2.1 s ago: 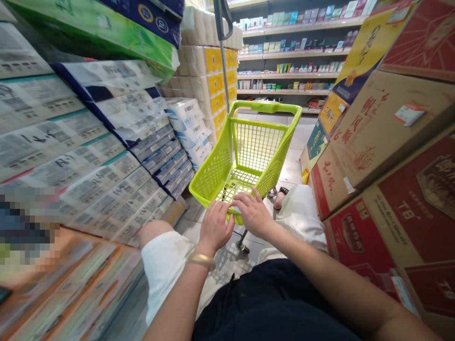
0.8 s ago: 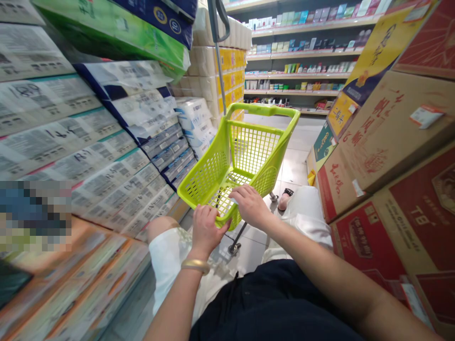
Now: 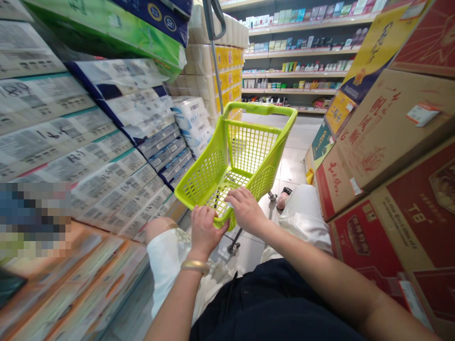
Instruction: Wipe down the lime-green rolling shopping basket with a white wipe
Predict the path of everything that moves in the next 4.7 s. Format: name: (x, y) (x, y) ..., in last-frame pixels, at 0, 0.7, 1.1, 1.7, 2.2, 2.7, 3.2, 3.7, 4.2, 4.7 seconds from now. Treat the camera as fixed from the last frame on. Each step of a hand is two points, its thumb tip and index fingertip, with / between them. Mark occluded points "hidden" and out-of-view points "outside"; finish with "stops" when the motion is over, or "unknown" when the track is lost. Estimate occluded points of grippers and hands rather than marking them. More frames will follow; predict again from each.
lime-green rolling shopping basket: (237, 162) (237, 162) (237, 164) (236, 164) (234, 165) (234, 169) (236, 178) (238, 176) (238, 175) (240, 181)
white wipe: (229, 202) (221, 211) (236, 191) (236, 191) (226, 208) (226, 210) (242, 197) (238, 204) (228, 218) (233, 211)
left hand: (223, 218)/(218, 220) (223, 218)/(218, 220) (226, 219)/(218, 220) (224, 219)/(217, 221) (222, 220)/(216, 222) (224, 223)/(217, 224) (228, 234)/(221, 232) (227, 234)/(220, 232) (223, 236)/(216, 236) (220, 246)/(211, 246)
right hand: (232, 206)/(223, 202) (225, 214)/(218, 212) (241, 196)/(230, 194) (241, 195)/(230, 194) (231, 209)/(222, 208) (231, 215)/(220, 212) (249, 201)/(235, 201) (244, 206)/(232, 207) (234, 218)/(222, 220) (241, 212)/(226, 212)

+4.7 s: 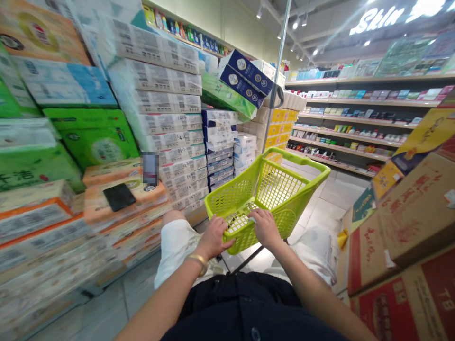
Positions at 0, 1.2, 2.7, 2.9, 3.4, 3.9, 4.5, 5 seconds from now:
white wipe: (252, 218) (239, 223) (252, 216) (242, 221) (241, 220) (254, 214) (247, 218) (239, 223)
right hand: (257, 222)/(246, 217) (246, 227)/(236, 222) (257, 221)/(247, 217) (248, 226)/(238, 220) (248, 225)/(239, 220) (258, 220)/(249, 214) (252, 225)/(242, 219) (244, 227)/(235, 222)

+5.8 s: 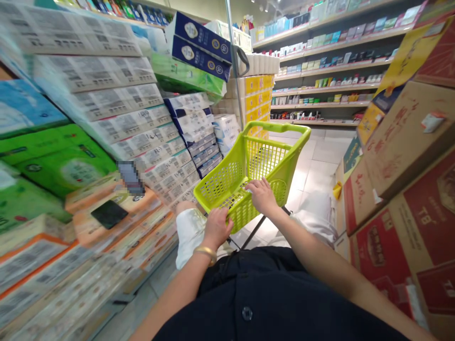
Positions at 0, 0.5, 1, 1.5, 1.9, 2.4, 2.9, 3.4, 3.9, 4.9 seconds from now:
white wipe: (247, 189) (247, 191) (249, 189) (250, 190) (249, 190) (240, 191) (231, 194) (229, 195) (241, 192) (244, 189)
left hand: (228, 218)/(228, 219) (228, 218)/(228, 219) (229, 219)/(230, 219) (231, 218)/(231, 219) (229, 217)/(230, 218) (217, 214)/(220, 206) (208, 212)/(210, 203) (228, 211)/(228, 193) (227, 212)/(227, 197) (227, 213)/(228, 197)
right hand: (251, 193)/(242, 193) (250, 195)/(241, 194) (254, 193)/(244, 191) (255, 193)/(245, 192) (255, 193)/(246, 191) (245, 195)/(237, 190) (236, 197)/(229, 193) (234, 198)/(228, 194) (244, 196)/(237, 191) (251, 191)/(243, 187)

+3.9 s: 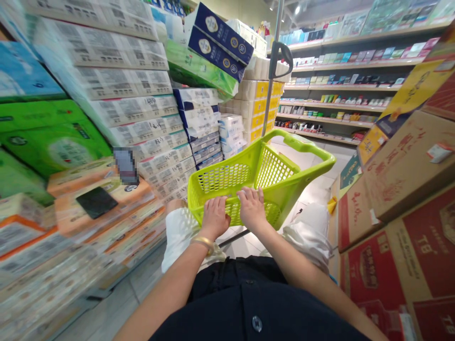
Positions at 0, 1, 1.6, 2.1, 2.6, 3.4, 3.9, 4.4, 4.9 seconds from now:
white wipe: (241, 196) (245, 193) (241, 196) (241, 196) (260, 188) (269, 185) (251, 191) (277, 181) (270, 186)
left hand: (225, 215)/(226, 199) (225, 216)/(227, 200) (225, 216)/(227, 200) (227, 216)/(228, 200) (227, 216)/(228, 200) (226, 215)/(228, 200) (224, 214)/(226, 198) (215, 206)/(219, 193) (252, 210)/(257, 186)
right hand: (244, 200)/(237, 195) (252, 196)/(244, 192) (246, 198)/(237, 195) (246, 198)/(239, 194) (265, 192)/(255, 189) (274, 189)/(263, 184) (258, 194)/(248, 191) (282, 182)/(271, 180) (268, 186)/(267, 184)

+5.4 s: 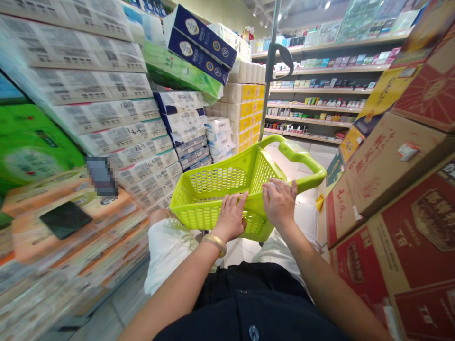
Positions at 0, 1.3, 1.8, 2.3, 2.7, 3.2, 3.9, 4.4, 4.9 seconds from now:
white wipe: (267, 189) (257, 191) (280, 180) (274, 184) (258, 190) (258, 189) (264, 187) (267, 186) (259, 190)
left hand: (241, 219)/(247, 193) (236, 221)/(241, 195) (236, 220)/(241, 195) (236, 220)/(242, 196) (245, 203)/(246, 195) (246, 200)/(249, 196) (249, 207)/(249, 196) stops
right hand: (267, 188)/(264, 186) (255, 193)/(251, 191) (278, 183)/(273, 180) (270, 188)/(265, 184) (255, 194)/(250, 192) (258, 192)/(254, 190) (264, 189)/(259, 187) (267, 188)/(262, 186) (259, 192)/(253, 190)

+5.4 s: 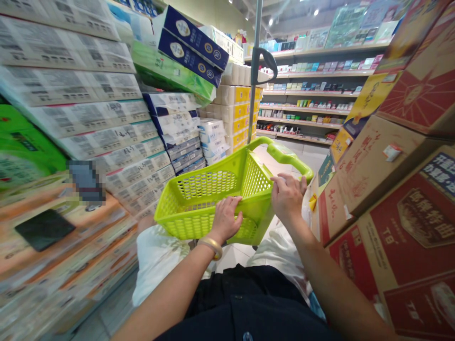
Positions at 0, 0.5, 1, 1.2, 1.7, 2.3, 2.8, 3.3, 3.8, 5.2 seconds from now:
lime-green rolling shopping basket: (231, 192) (232, 193) (234, 190) (238, 190) (237, 190) (231, 184) (228, 183) (221, 184) (220, 184) (234, 173)
white wipe: (275, 180) (281, 178) (277, 179) (292, 174) (285, 183) (253, 190) (266, 186) (258, 189) (257, 189) (238, 185)
left hand: (239, 212)/(243, 199) (239, 213)/(243, 199) (242, 210)/(246, 196) (245, 209)/(249, 196) (233, 203)/(238, 194) (248, 193)/(258, 179) (250, 197)/(256, 191) (258, 206)/(254, 197) (249, 207)/(246, 204) (233, 199)/(231, 190)
right hand: (274, 184)/(269, 180) (280, 180)/(274, 179) (278, 179)/(273, 180) (292, 174)/(287, 174) (284, 182)/(279, 182) (254, 192)/(249, 191) (270, 187)/(260, 184) (260, 191)/(252, 185) (262, 191)/(250, 186) (239, 184)/(233, 179)

